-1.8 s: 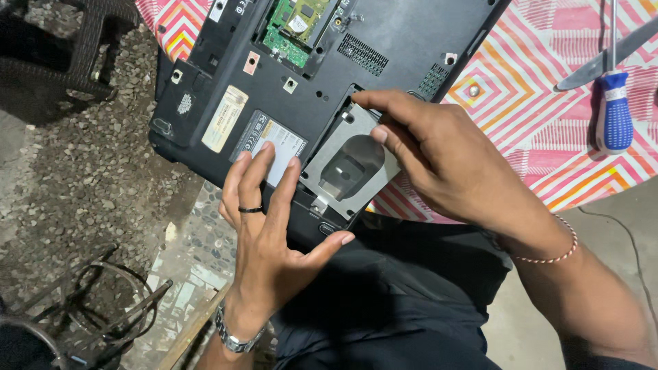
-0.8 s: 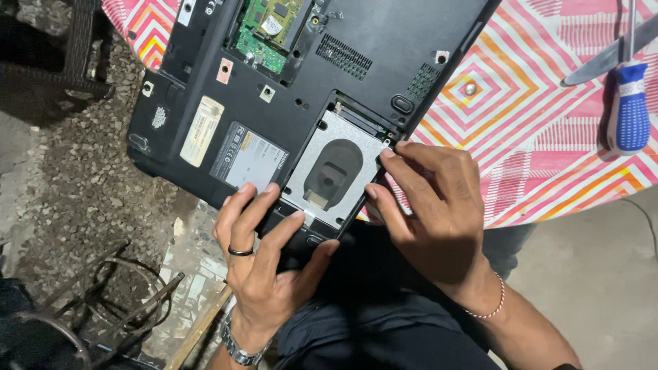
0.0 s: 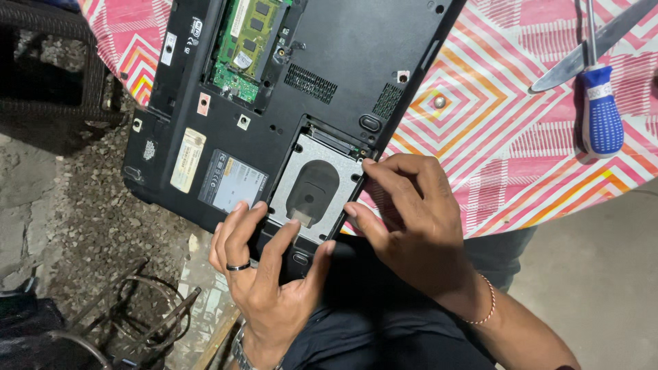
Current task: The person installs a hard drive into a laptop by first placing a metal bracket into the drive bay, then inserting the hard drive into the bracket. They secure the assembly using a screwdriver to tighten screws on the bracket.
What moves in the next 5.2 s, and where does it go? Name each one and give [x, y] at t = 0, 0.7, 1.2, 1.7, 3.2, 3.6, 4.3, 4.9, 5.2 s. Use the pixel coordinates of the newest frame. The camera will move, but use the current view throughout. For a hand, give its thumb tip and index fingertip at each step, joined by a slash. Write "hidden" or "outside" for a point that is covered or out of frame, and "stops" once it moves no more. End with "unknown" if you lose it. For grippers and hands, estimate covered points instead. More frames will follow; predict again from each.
hard drive in metal bracket: [314, 190] [290, 260] [309, 204] [316, 188] [319, 185] [319, 183] [318, 184] [321, 184] [324, 181]
left hand: [330, 240]/[299, 225] [311, 272]/[290, 252] [329, 248]/[277, 221] [335, 232]/[300, 209] [338, 226]/[302, 217] [337, 227]/[311, 215] [343, 226]/[320, 190] [342, 218]/[327, 194] [346, 204]/[341, 191]
right hand: [349, 200]/[369, 163] [340, 300]/[347, 295] [336, 225]/[362, 213] [364, 185]/[376, 179] [360, 187]/[365, 166] [359, 187]/[365, 170] [352, 194]/[356, 175] [344, 204]/[352, 185] [354, 190]/[356, 177]

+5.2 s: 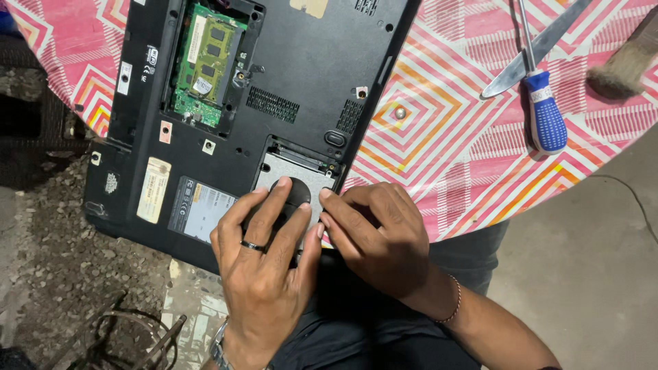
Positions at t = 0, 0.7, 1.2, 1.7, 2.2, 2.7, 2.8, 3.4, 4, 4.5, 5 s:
left hand: [316, 220]/[310, 208] [323, 213]/[311, 209] [323, 208]/[309, 203] [300, 230]/[275, 215] [276, 276]/[267, 268] [283, 282]/[258, 269] [283, 281]/[263, 265] [282, 280]/[268, 259] [288, 279]/[266, 252] [298, 265]/[276, 229] [298, 272]/[265, 239]
right hand: [324, 205]/[324, 192] [330, 215]/[329, 192] [343, 203]/[349, 185] [341, 201]/[343, 185] [329, 187]/[333, 177] [327, 197]/[331, 186] [328, 195]/[326, 180] [332, 197]/[336, 183] [330, 202]/[330, 183] [331, 201]/[323, 186] [327, 204]/[322, 181]

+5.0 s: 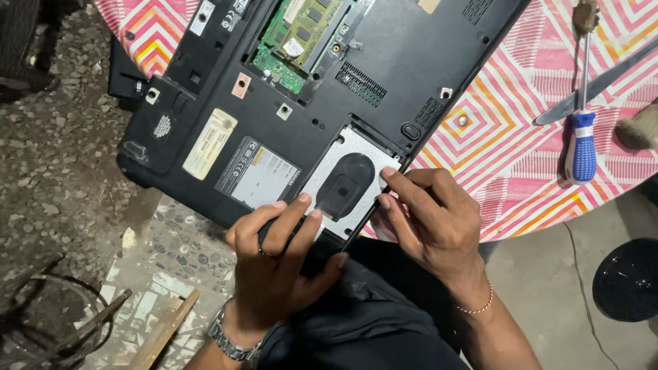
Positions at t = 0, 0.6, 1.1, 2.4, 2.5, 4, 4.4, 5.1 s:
black laptop: [329, 66] [329, 66] [330, 62] [334, 91] [333, 92] [335, 101] [338, 101] [321, 89]
hard drive in metal bracket: [347, 185] [305, 199] stops
left hand: [345, 254]/[318, 216] [251, 266]/[156, 240] [280, 267]/[208, 228] [269, 261]/[266, 253] [270, 260]/[268, 249] [291, 249]/[271, 245] [292, 255]/[275, 238] [299, 245]/[280, 233]
right hand: [386, 193]/[389, 170] [505, 20]/outside outside [496, 84]/[532, 42] [498, 81]/[534, 41] [488, 86]/[513, 38] [491, 87]/[520, 40] [505, 85]/[540, 39]

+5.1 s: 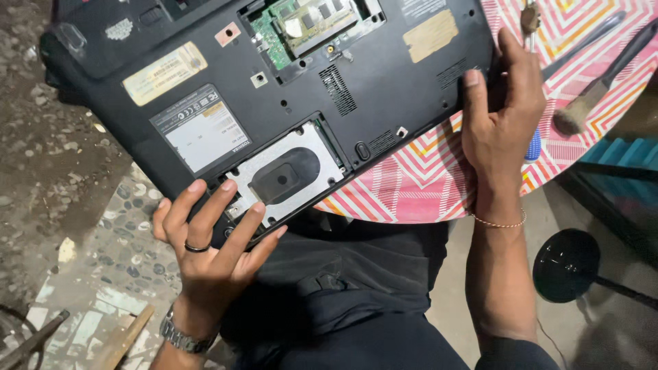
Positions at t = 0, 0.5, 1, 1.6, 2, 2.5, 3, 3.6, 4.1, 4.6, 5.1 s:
black laptop: [303, 72] [286, 73] [297, 71] [315, 69] stops
long blue-handled screwdriver: [531, 36] [531, 36] [526, 38] [479, 123] [429, 163] [417, 158] [425, 158] [430, 160] [418, 163] [420, 162] [422, 158]
left hand: [283, 226]/[264, 213] [282, 230]/[253, 202] unknown
right hand: [474, 68]/[501, 28] [513, 66]/[536, 40] [542, 96]/[570, 96] [559, 172]/[590, 156] [530, 147]/[526, 95] [477, 138]/[455, 108] [484, 138]/[463, 124] [500, 138]/[470, 130] [489, 140]/[458, 113] [487, 141]/[472, 117] [480, 141]/[465, 122]

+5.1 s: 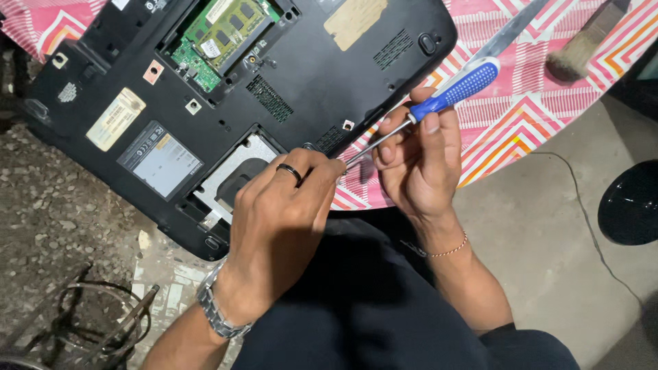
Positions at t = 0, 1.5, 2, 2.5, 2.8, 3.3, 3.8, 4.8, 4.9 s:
long blue-handled screwdriver: [386, 138] [385, 137] [385, 138] [388, 137] [389, 137] [378, 143] [452, 147] [526, 185] [520, 189]
left hand: [321, 172]/[340, 166] [350, 170]/[345, 164] [339, 175]/[349, 167] [340, 161]/[342, 169] [347, 160]/[338, 157] [224, 194]/[202, 199] [255, 192]/[262, 188] [292, 203]/[287, 204] [294, 209]/[288, 209]
right hand: [429, 118]/[415, 97] [432, 108]/[420, 93] [433, 108]/[420, 95] [435, 110]/[422, 95] [440, 109]/[428, 93] [442, 105]/[430, 90] [537, 123]/[525, 81] outside/[636, 189] outside/[629, 191]

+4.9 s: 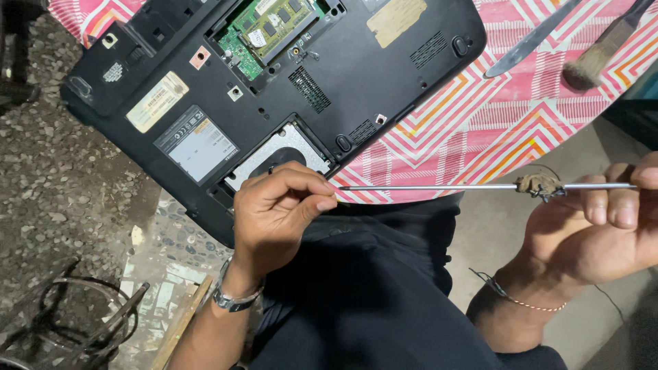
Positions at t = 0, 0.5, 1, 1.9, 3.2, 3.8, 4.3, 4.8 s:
long blue-handled screwdriver: [540, 187] [542, 197] [539, 198] [551, 118] [540, 145] [570, 114] [597, 131] [595, 146]
small black screw: [336, 199] [339, 209] [349, 207] [334, 171] [331, 167] [336, 174] [340, 186] [344, 198]
left hand: [336, 196]/[328, 197] [333, 210]/[335, 197] [345, 207]/[347, 196] [323, 178]/[326, 168] [319, 173]/[324, 159] [334, 181]/[329, 173] [329, 176]/[331, 173] [343, 209]/[334, 199]
right hand: outside/[645, 189] outside/[652, 200] outside/[655, 197] outside/[654, 76] outside outside outside outside

